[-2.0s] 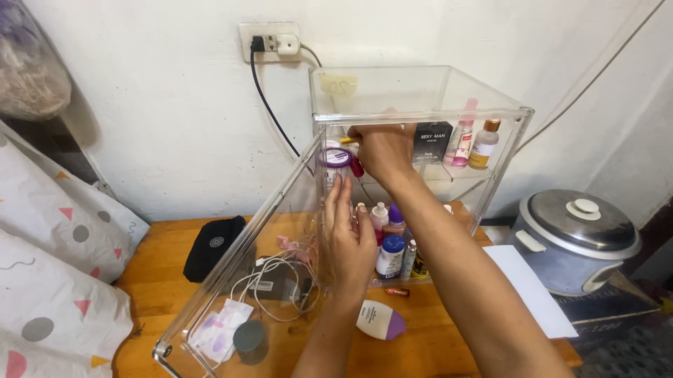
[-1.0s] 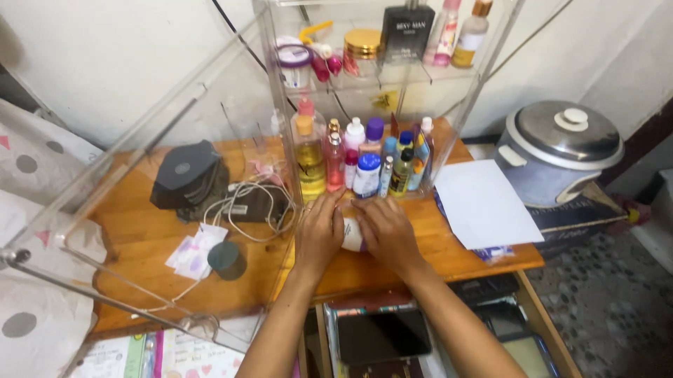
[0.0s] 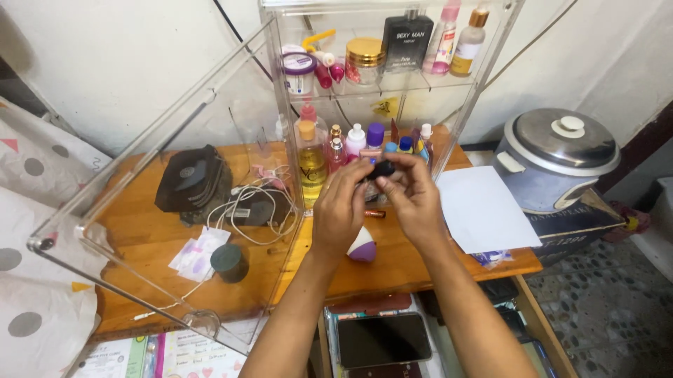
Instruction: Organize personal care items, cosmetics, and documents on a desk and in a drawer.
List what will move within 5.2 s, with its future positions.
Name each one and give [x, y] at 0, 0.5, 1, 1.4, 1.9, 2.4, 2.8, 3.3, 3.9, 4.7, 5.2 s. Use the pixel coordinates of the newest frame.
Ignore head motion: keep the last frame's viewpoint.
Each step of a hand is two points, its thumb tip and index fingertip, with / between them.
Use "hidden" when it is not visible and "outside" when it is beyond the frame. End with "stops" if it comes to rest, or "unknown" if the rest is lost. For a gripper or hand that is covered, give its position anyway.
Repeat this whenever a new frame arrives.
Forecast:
black cosmetic tube: [379, 171] [389, 96] [412, 69] [425, 55] stops
white oval bottle with purple cap: [362, 246] [362, 246] [362, 246] [362, 246] [362, 246] [362, 246] [350, 242] [354, 239] [360, 231] [354, 227] [357, 146]
left hand: [363, 184]/[366, 167] [387, 120]/[376, 89] [407, 82]/[404, 56] [416, 73]/[413, 56] [422, 79]/[411, 67] [361, 170]/[354, 165] [334, 232]/[336, 221] [336, 236]/[336, 219] [344, 244]/[340, 220] [337, 237]/[332, 215] [334, 161]/[323, 142]
right hand: [381, 181]/[387, 157] [390, 109]/[407, 69] [416, 78]/[427, 51] [430, 70]/[437, 60] [436, 77]/[445, 68] [370, 211]/[372, 205] [352, 257]/[355, 233] [361, 242]/[363, 227] [371, 236]/[381, 220] [369, 239]/[373, 220] [382, 174]/[385, 152]

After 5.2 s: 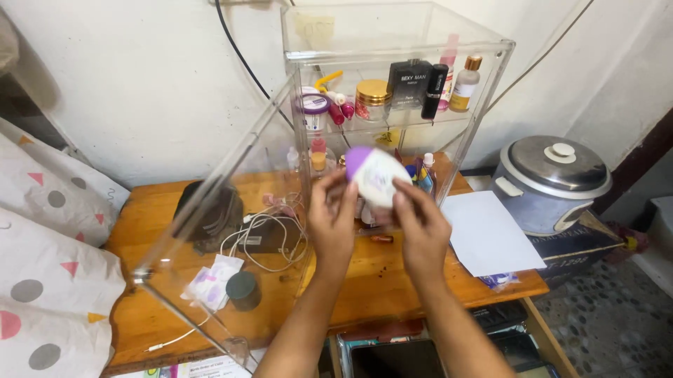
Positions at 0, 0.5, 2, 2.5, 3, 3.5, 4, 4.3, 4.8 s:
white oval bottle with purple cap: [376, 175] [365, 82] hidden hidden hidden hidden hidden hidden hidden
left hand: [353, 189]/[341, 171] [344, 122]/[342, 95] [354, 206]/[344, 173] [346, 264]/[346, 235] [349, 266]/[350, 243] [351, 264]/[352, 243] [370, 319]/[381, 298] outside [263, 293]/[265, 270]
right hand: [397, 200]/[398, 180] [374, 115]/[367, 85] [376, 184]/[369, 168] [380, 248]/[378, 235] [381, 248]/[377, 241] [374, 252]/[374, 239] [373, 257]/[371, 245] [338, 322]/[338, 301] [344, 293]/[342, 280]

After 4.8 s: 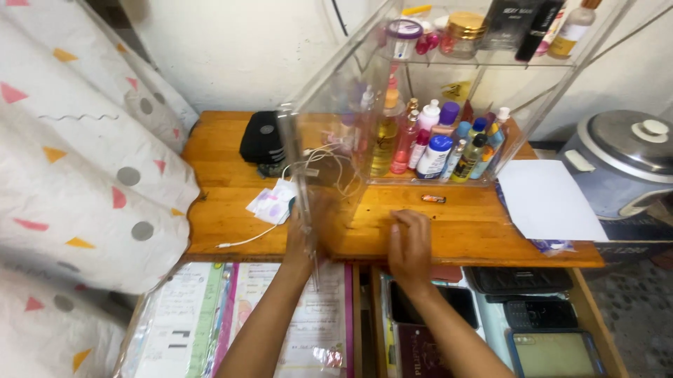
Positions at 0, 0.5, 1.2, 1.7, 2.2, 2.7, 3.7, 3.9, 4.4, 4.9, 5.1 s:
clear acrylic cabinet door: [331, 147] [346, 147] [434, 150] stops
orange and black battery: [433, 198] hidden hidden hidden [296, 168] [403, 295] [459, 261] [496, 282] [489, 322] [482, 363] [482, 363]
left hand: [317, 216]/[320, 197] [316, 212]/[315, 187] [357, 201]/[345, 192] [345, 196]/[342, 197] [312, 159]/[300, 165] [435, 282]/[401, 260] [454, 276]/[448, 269] [482, 290]/[471, 279] [465, 333]/[473, 338] [465, 317]/[468, 323] [449, 304]/[454, 305]
right hand: [394, 226]/[394, 213] [421, 201]/[420, 190] [384, 219]/[381, 202] [378, 228]/[380, 219] [373, 231]/[365, 215] [370, 236]/[362, 225] [453, 256]/[446, 252] [484, 287]/[478, 283] [496, 344]/[488, 332] [480, 328]/[481, 308] [468, 308]/[465, 284]

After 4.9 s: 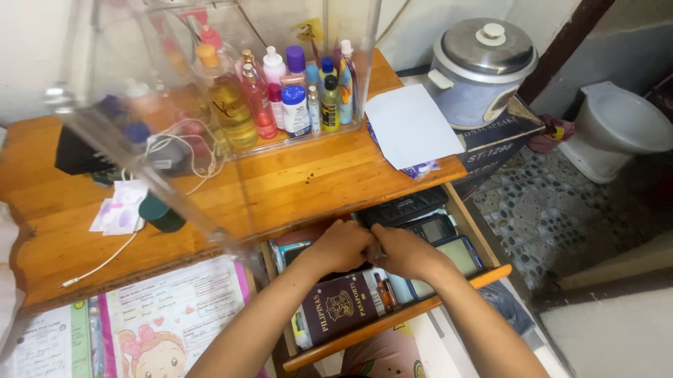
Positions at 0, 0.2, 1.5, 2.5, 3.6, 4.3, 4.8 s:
clear acrylic cabinet door: [158, 131] [158, 131] [316, 84] [345, 85] stops
white and purple paper sachets: [120, 208] [120, 208] [120, 208] [132, 192] [120, 195] [120, 193] [84, 181]
left hand: [366, 257]/[370, 261] [348, 250]/[353, 249] [276, 228]/[273, 208] [153, 203]/[105, 187] [122, 195]/[110, 195] [120, 194]/[110, 196] [82, 193]/[53, 173]
right hand: [377, 264]/[377, 244] [361, 250]/[355, 228] [319, 175]/[357, 132] [192, 187]/[182, 180] [221, 172]/[224, 152] [203, 167]/[205, 152] [171, 118]/[164, 119]

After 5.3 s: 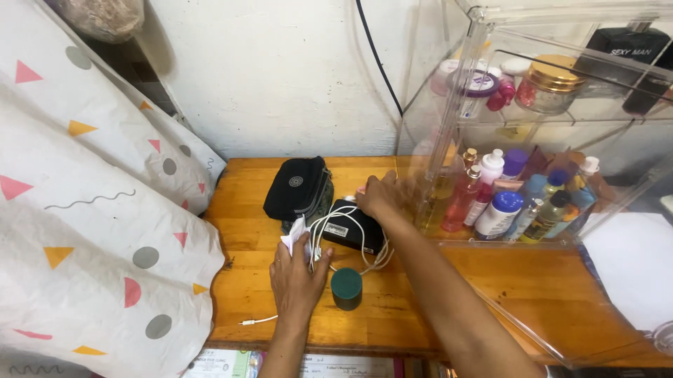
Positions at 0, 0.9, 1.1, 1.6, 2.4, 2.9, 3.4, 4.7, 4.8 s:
clear acrylic cabinet door: [557, 215] [557, 215] [557, 215] [557, 215] [640, 239] [338, 221] stops
white and purple paper sachets: [296, 234] [264, 243] [255, 244] [336, 238] outside outside [525, 336] [526, 277] [524, 277]
dark green round container: [347, 288] [284, 263] [277, 263] [271, 270] stops
black power bank: [353, 228] [324, 255] [319, 263] [329, 272] stops
white charging cable: [348, 233] [320, 264] [316, 272] [339, 285] stops
small pink gadget: [361, 193] hidden hidden [360, 266] stops
tiny vial: hidden hidden hidden hidden hidden hidden [526, 298] [538, 210] [538, 211]
left hand: [330, 251]/[306, 234] [303, 273]/[276, 243] [297, 272]/[265, 239] [355, 264]/[338, 225] outside outside [477, 322]/[482, 296] [489, 275]/[487, 252] [488, 275]/[486, 252]
right hand: [356, 195]/[368, 187] [320, 264]/[356, 244] [315, 275]/[348, 258] [410, 254]/[397, 236] outside [535, 354]/[523, 315] [525, 305]/[529, 287] [540, 210]/[545, 204] [540, 211]/[546, 205]

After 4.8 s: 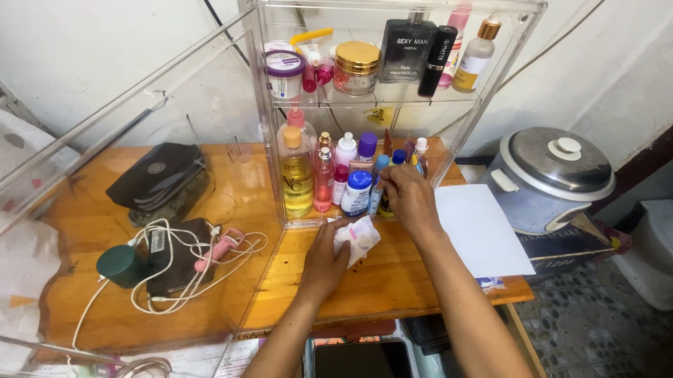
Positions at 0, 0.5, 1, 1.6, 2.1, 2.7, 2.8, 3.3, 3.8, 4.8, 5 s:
white and purple paper sachets: [357, 238] [357, 239] [356, 239] [354, 236] [350, 224] [346, 233] [348, 233] [355, 226] [343, 237] outside outside
left hand: [347, 243]/[346, 224] [346, 244]/[345, 222] [346, 244]/[345, 222] [345, 242]/[341, 219] [332, 232]/[320, 212] [339, 233]/[335, 219] [339, 234]/[336, 220] [340, 231]/[340, 222] [326, 226]/[316, 211] [337, 104]/[321, 53] [333, 111]/[324, 57]
right hand: [382, 181]/[385, 175] [380, 180]/[383, 172] [379, 182]/[380, 177] [376, 192]/[382, 181] [377, 226]/[380, 224] [365, 232]/[371, 216] [366, 232]/[367, 217] [369, 231]/[383, 202] [364, 253]/[355, 232] [340, 43]/[344, 4] [340, 45]/[351, 12]

